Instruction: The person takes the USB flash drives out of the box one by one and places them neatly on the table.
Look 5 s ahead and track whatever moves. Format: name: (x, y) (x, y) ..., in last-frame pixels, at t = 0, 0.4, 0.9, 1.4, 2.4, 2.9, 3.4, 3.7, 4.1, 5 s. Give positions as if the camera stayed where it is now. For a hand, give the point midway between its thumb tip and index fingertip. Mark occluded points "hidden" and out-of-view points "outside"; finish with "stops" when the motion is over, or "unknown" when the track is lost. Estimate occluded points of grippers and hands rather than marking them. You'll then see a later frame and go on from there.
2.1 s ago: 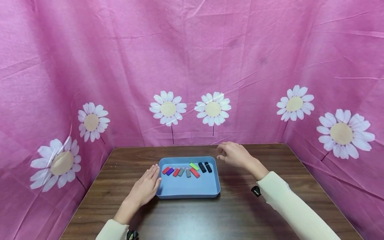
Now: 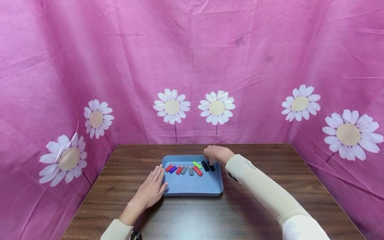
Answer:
black USB flash drive: (212, 167) (212, 167) (210, 167) (208, 168) (205, 162) (207, 157) (211, 154) (214, 154) (218, 154) (227, 154)
right hand: (215, 165) (212, 167) (212, 171) (211, 172) (207, 166) (210, 160) (213, 158) (215, 157) (219, 157) (229, 157)

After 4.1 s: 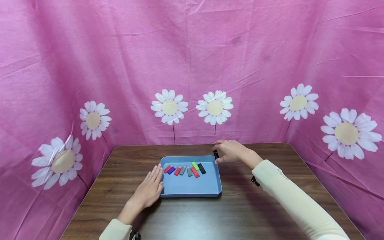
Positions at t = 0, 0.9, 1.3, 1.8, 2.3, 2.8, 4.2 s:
black USB flash drive: (216, 155) (225, 154) (226, 154) (226, 153) (224, 154) (226, 155) (227, 159)
right hand: (218, 157) (227, 157) (229, 156) (229, 155) (227, 156) (229, 157) (231, 161)

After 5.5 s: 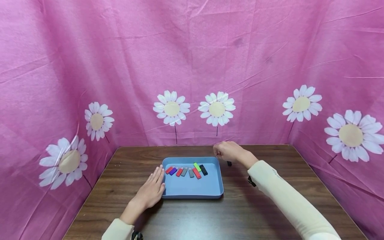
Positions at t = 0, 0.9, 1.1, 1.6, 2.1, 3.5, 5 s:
right hand: (222, 157) (206, 164) (205, 166) (205, 169) (205, 172) (206, 172) (208, 168)

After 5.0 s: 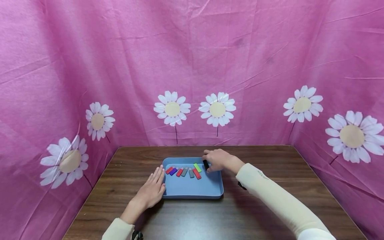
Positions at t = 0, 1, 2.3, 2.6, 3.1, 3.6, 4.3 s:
black USB flash drive: (206, 164) (215, 159) (232, 155) (235, 155) (238, 156) (238, 157) (237, 159)
right hand: (209, 168) (218, 161) (235, 158) (239, 158) (241, 157) (241, 159) (241, 161)

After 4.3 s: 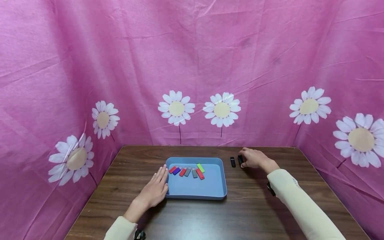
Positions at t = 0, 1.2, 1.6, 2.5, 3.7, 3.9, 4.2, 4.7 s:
right hand: (245, 162) (245, 164) (245, 163) (245, 162) (215, 162) (210, 162) (205, 164) (200, 170)

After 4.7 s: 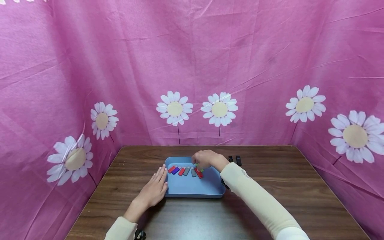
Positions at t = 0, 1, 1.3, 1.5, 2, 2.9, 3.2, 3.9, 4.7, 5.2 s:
red USB flash drive: (199, 173) (197, 171) (197, 171) (197, 171) (197, 170) (201, 165) (203, 164) (207, 163) (216, 160) (223, 159)
right hand: (199, 169) (201, 175) (201, 175) (200, 175) (200, 175) (204, 170) (206, 169) (210, 167) (219, 164) (227, 162)

